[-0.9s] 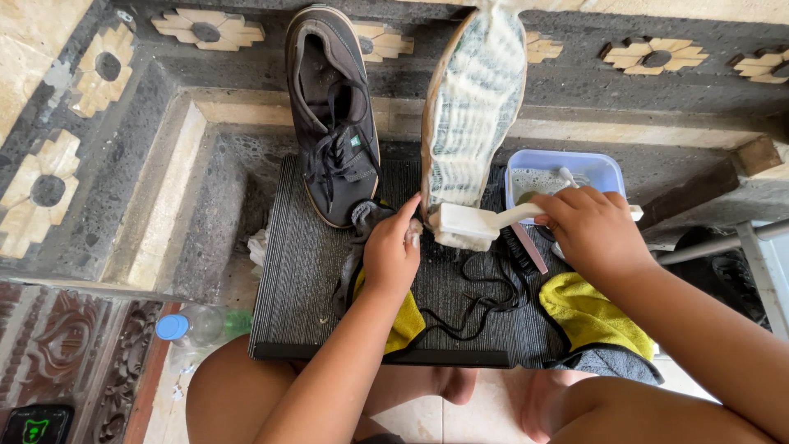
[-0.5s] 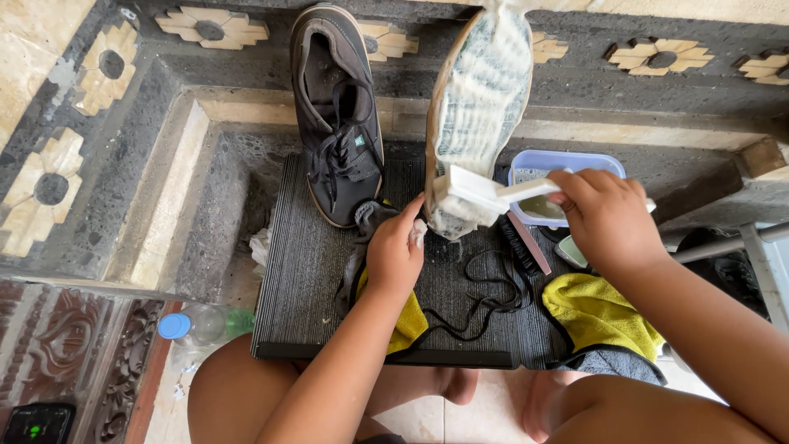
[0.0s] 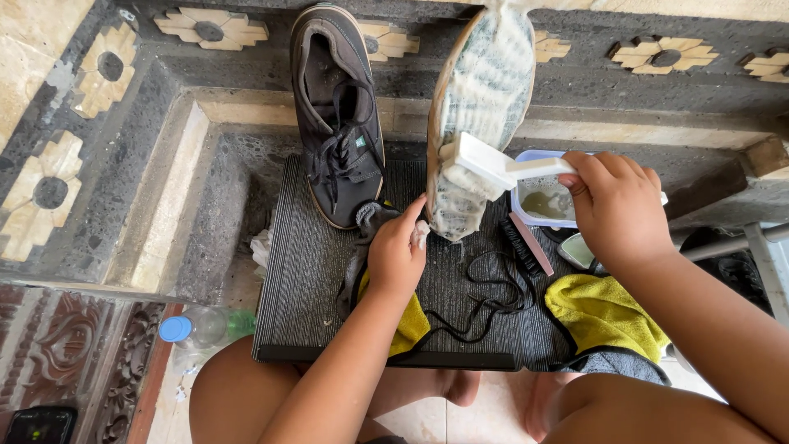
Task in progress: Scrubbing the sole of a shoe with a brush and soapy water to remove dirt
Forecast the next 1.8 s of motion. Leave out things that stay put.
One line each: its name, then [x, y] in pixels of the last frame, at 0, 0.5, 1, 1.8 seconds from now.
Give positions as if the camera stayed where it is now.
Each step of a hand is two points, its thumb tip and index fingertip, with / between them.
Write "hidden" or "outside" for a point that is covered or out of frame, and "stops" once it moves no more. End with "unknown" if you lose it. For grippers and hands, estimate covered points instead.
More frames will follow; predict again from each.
white scrub brush with long handle: [515, 170] [526, 125] [563, 76] [558, 73]
right hand: [568, 174]/[568, 162] [585, 125]/[586, 116] [625, 87]/[624, 77] [579, 128]/[593, 119]

